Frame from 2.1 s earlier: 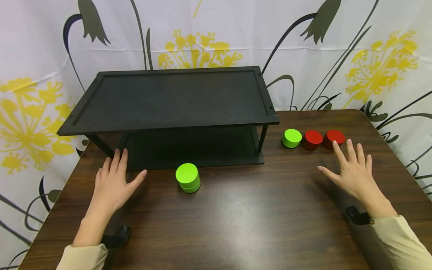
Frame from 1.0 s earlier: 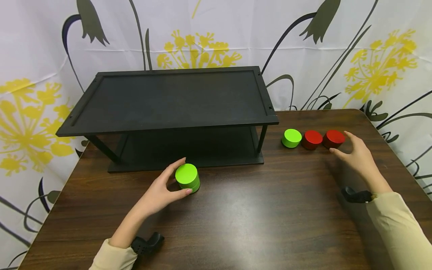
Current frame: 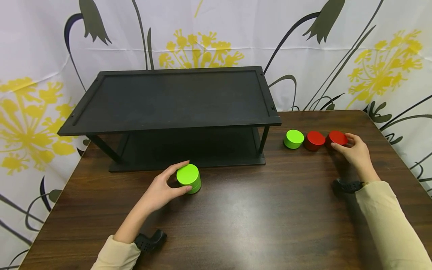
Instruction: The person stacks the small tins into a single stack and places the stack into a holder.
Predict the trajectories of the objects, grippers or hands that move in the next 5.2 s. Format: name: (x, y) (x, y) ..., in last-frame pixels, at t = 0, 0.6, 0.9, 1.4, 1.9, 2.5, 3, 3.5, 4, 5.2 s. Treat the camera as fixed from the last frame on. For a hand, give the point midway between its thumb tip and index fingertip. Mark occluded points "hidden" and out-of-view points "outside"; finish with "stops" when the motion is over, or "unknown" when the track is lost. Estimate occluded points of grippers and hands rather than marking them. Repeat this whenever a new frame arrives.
stacked pair of green tins: (189, 178) (189, 179) (189, 179) (190, 179) (189, 179) (189, 178) (189, 179) (190, 178) (195, 178) (222, 181)
red round tin: (337, 140) (337, 140) (341, 139) (348, 134) (346, 128) (329, 130) (305, 137) (288, 145) (276, 150) (244, 163)
left hand: (183, 175) (182, 175) (182, 175) (183, 176) (183, 177) (183, 176) (182, 176) (181, 178) (186, 179) (212, 181)
right hand: (328, 137) (329, 138) (333, 137) (341, 131) (339, 125) (321, 129) (298, 136) (281, 143) (268, 149) (238, 162)

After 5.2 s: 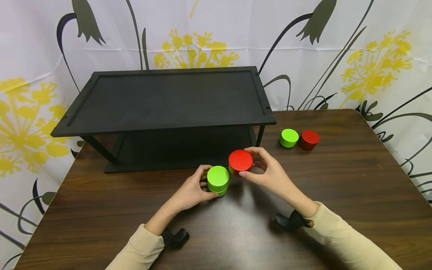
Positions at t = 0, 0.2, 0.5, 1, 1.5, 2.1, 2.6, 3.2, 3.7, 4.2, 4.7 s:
stacked pair of green tins: (218, 181) (224, 181) (229, 186) (230, 189) stops
red round tin: (240, 162) (238, 165) (234, 169) (232, 172) stops
left hand: (209, 180) (214, 180) (220, 181) stops
right hand: (234, 162) (231, 165) (228, 169) (227, 171) (226, 171) (229, 171) (242, 157) (278, 142) (298, 135) (305, 136) (304, 137)

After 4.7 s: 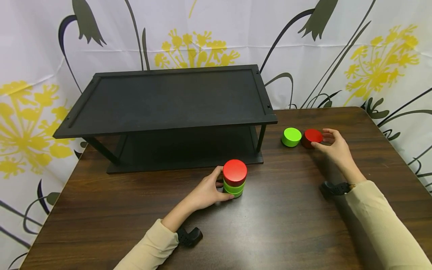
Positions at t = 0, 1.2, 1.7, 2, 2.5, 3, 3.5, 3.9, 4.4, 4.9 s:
red round tin: (313, 138) (314, 138) (319, 137) (320, 132) (315, 127) (305, 125) (294, 130) (285, 135) (268, 143) (250, 156)
right hand: (307, 136) (306, 137) (312, 134) (314, 130) (308, 125) (298, 124) (288, 128) (278, 134) (261, 143) (244, 155)

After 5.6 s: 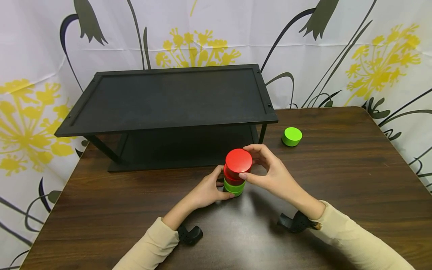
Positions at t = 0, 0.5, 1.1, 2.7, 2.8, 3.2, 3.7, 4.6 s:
right hand: (233, 162) (231, 163) (232, 162) (283, 132) (285, 131) (288, 131) (289, 134) (286, 135)

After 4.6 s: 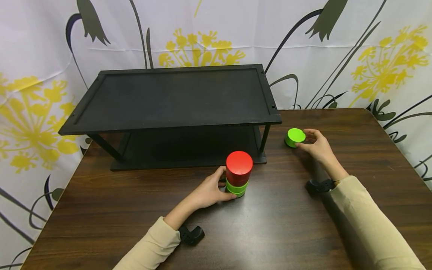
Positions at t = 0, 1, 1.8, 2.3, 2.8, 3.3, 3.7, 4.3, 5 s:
green round tin: (295, 137) (296, 139) (304, 133) (306, 127) (309, 122) (314, 118) (303, 122) (267, 143) (248, 156)
right hand: (290, 137) (289, 138) (296, 131) (298, 124) (300, 121) (306, 117) (296, 122) (260, 142) (242, 155)

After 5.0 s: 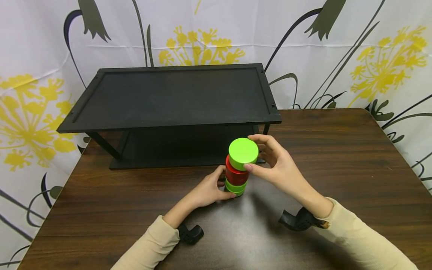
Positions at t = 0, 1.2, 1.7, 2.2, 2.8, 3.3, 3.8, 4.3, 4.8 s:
stacked pair of green tins: (236, 189) (236, 189) (235, 189) (235, 189) (234, 189) (233, 185) (232, 177) (231, 167) (230, 155)
red round tin: (236, 180) (236, 180) (236, 180) (236, 180) (235, 180) (235, 175) (234, 164) (233, 150) (233, 134)
red round tin: (234, 170) (234, 170) (234, 170) (234, 170) (237, 173) (237, 170) (237, 155) (238, 140) (235, 125)
green round tin: (243, 153) (240, 155) (241, 155) (240, 155) (238, 154) (239, 144) (241, 126) (239, 105) (239, 82)
left hand: (226, 181) (226, 181) (228, 182) (228, 181) (227, 181) (225, 179) (223, 173) (222, 164) (221, 154)
right hand: (238, 152) (234, 155) (233, 158) (234, 154) (232, 153) (233, 143) (233, 125) (232, 102) (233, 81)

